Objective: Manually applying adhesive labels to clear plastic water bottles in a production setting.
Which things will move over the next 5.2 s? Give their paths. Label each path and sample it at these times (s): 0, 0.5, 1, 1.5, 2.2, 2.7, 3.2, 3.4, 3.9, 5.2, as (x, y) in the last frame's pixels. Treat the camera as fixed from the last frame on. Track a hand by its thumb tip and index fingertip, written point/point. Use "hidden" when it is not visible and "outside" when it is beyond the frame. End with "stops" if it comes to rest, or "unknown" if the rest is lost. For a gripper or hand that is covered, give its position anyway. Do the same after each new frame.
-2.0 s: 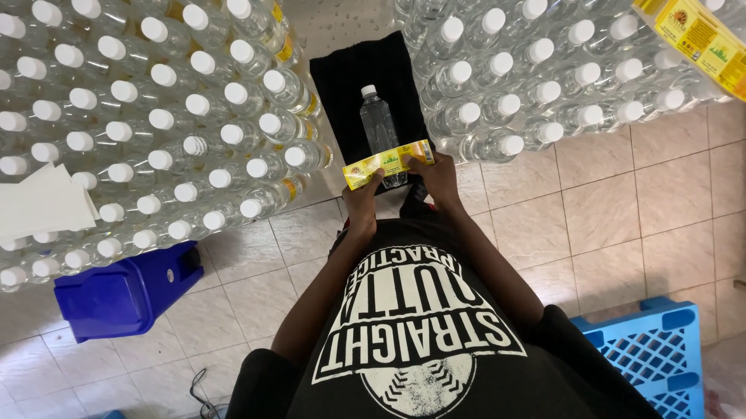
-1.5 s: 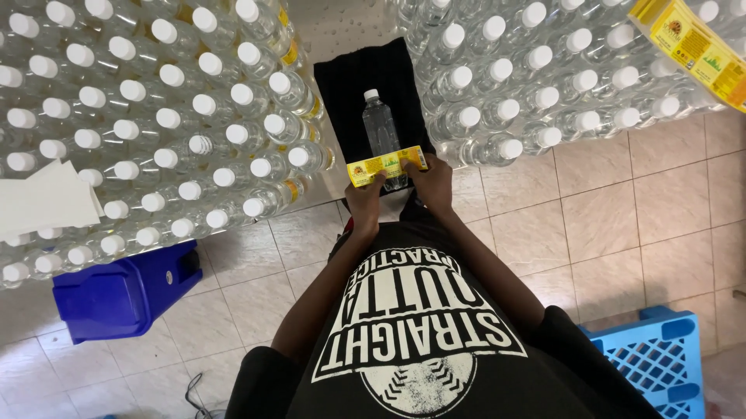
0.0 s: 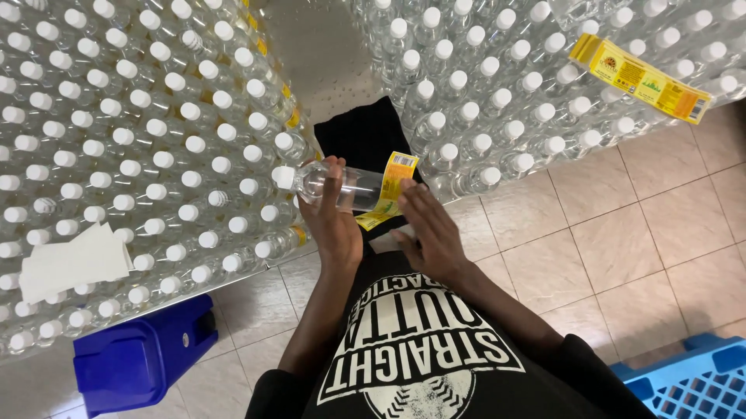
clear plastic water bottle: (344, 189) (357, 209) (375, 212) (457, 183) (451, 228) (405, 265) (384, 249) (347, 247) (319, 238) (312, 237)
yellow adhesive label: (392, 190) (393, 236) (414, 229) (385, 182) (399, 190) (382, 208) (358, 244) (332, 250) hidden hidden
left hand: (335, 171)/(315, 162) (373, 196)/(340, 177) (401, 213)/(368, 176) (466, 232)/(430, 177) (419, 231)/(399, 192) (400, 235)/(394, 211) (385, 260)/(361, 228) (358, 261)/(339, 254) (333, 248)/(338, 243) (392, 216)/(395, 209)
right hand: (391, 228)/(401, 192) (377, 239)/(389, 175) (422, 236)/(409, 194) (419, 201)/(456, 194) (416, 252)/(451, 194) (391, 275)/(392, 241) (369, 273)/(374, 233) (343, 265)/(343, 227) (322, 253)/(328, 220) (424, 187)/(444, 151)

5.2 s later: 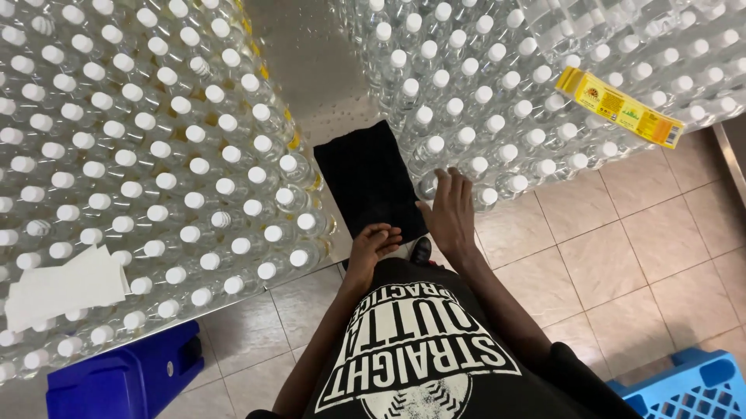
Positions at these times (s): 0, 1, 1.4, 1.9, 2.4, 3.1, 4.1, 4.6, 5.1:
clear plastic water bottle: (436, 189) (376, 201) stops
left hand: (387, 234)/(390, 227) (385, 261)/(385, 253) (389, 246)/(387, 241) (406, 225)/(405, 229) (417, 233)/(416, 232) outside/(437, 418) unknown
right hand: (419, 205)/(438, 171) (351, 185)/(366, 163) (401, 172)/(406, 152) (600, 130)/(606, 106) (525, 252)/(499, 219) (624, 400)/(551, 404) (548, 165)/(549, 150) (552, 166)/(554, 153) (593, 125)/(600, 105)

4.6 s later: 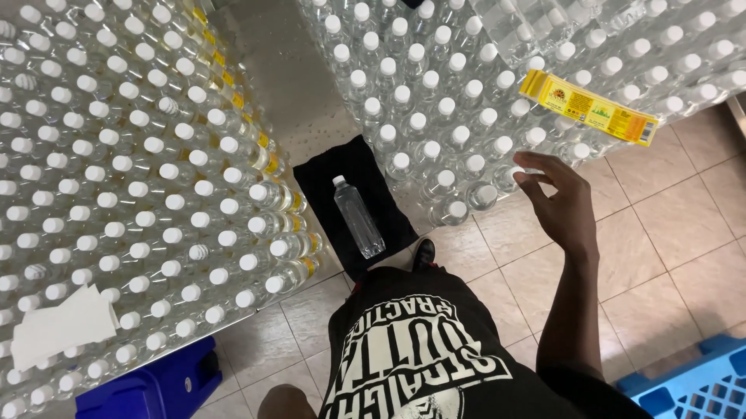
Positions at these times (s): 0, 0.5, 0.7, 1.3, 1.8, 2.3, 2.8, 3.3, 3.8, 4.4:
yellow adhesive label: hidden (590, 108) (594, 108) (437, 190) (393, 224) (399, 229) (363, 221) (388, 231) (369, 226) (334, 241)
white label backing paper: hidden hidden hidden (437, 189) (395, 223) (400, 229) (365, 220) (391, 229) (364, 236) (335, 247)
right hand: (517, 173)/(519, 160) (568, 123)/(573, 102) (575, 117)/(573, 109) (459, 184)/(453, 169) (392, 229)/(392, 210) (401, 218)/(401, 209) (413, 233)/(413, 219) (408, 216)/(409, 201) (377, 232)/(376, 221) (335, 246)/(330, 240)

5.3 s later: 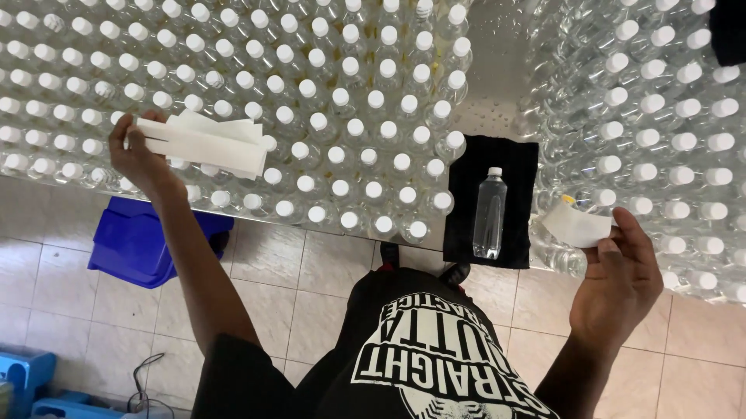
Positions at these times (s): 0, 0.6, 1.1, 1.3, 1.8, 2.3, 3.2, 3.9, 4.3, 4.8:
yellow adhesive label: (578, 223) (517, 225) (515, 235) (513, 233) (510, 228) (543, 254) (546, 235) (501, 235) stops
white label backing paper: (198, 147) (215, 148) stops
left hand: (139, 133)/(130, 116) (459, 229)/(497, 238) (514, 219)/(522, 203) (512, 222)/(514, 201) (517, 233)/(506, 208) (550, 264)/(547, 212) (541, 276)/(532, 261) (500, 237)/(481, 232) (499, 238)/(485, 240) (500, 237)/(484, 240)
right hand: (605, 245)/(620, 214) (533, 277)/(525, 264) outside/(610, 408) outside outside (542, 264)/(549, 253) (560, 243)/(557, 238) (513, 241)/(515, 243) (506, 242)/(510, 242) (506, 240)/(509, 239)

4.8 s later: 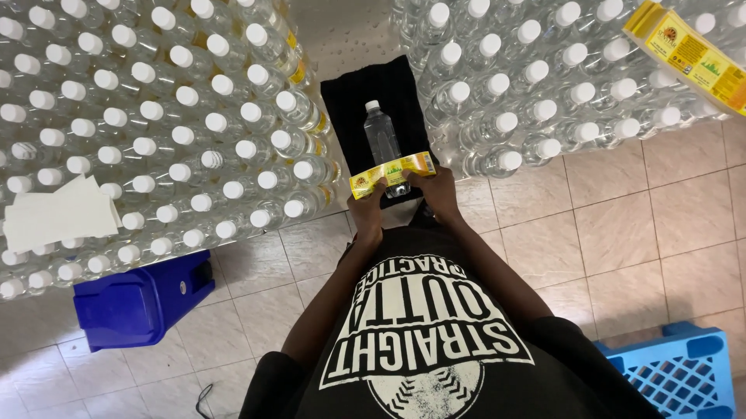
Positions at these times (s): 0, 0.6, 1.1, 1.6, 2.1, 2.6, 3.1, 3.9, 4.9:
clear plastic water bottle: (384, 148) (384, 148) (380, 150) (378, 146) (342, 212) (345, 212) (356, 232) (423, 270) (521, 242)
yellow adhesive label: (393, 173) (391, 173) (388, 170) (388, 165) (397, 206) (401, 184) (397, 222) (354, 213) (429, 186)
left hand: (389, 175)/(380, 183) (388, 175)/(379, 182) (387, 174)/(379, 179) (381, 175)/(368, 170) (351, 187)/(346, 133) (363, 164)/(337, 137) (387, 187)/(360, 151) (456, 236)/(429, 165) (448, 197)/(432, 166)
right hand: (401, 174)/(410, 169) (401, 175)/(410, 169) (396, 172)/(413, 163) (399, 168)/(412, 152) (406, 224)/(410, 163) (398, 215)/(405, 176) (380, 220)/(398, 154) (420, 218)/(425, 170) (439, 211)/(479, 169)

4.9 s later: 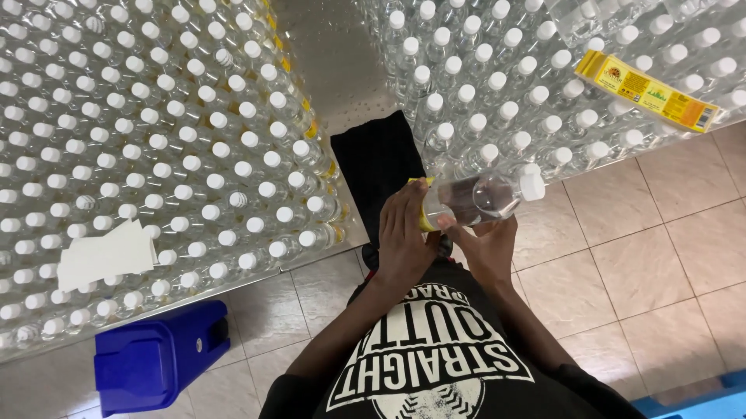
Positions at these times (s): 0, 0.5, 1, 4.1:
clear plastic water bottle: (476, 199) (487, 213) (554, 198) outside
yellow adhesive label: (424, 204) (452, 227) (507, 221) outside
left hand: (443, 213)/(424, 185) (478, 245)/(451, 200) (523, 244)/(490, 204) (291, 210)/(306, 189)
right hand: (435, 224)/(467, 187) (453, 249)/(468, 205) (511, 244)/(523, 205) outside

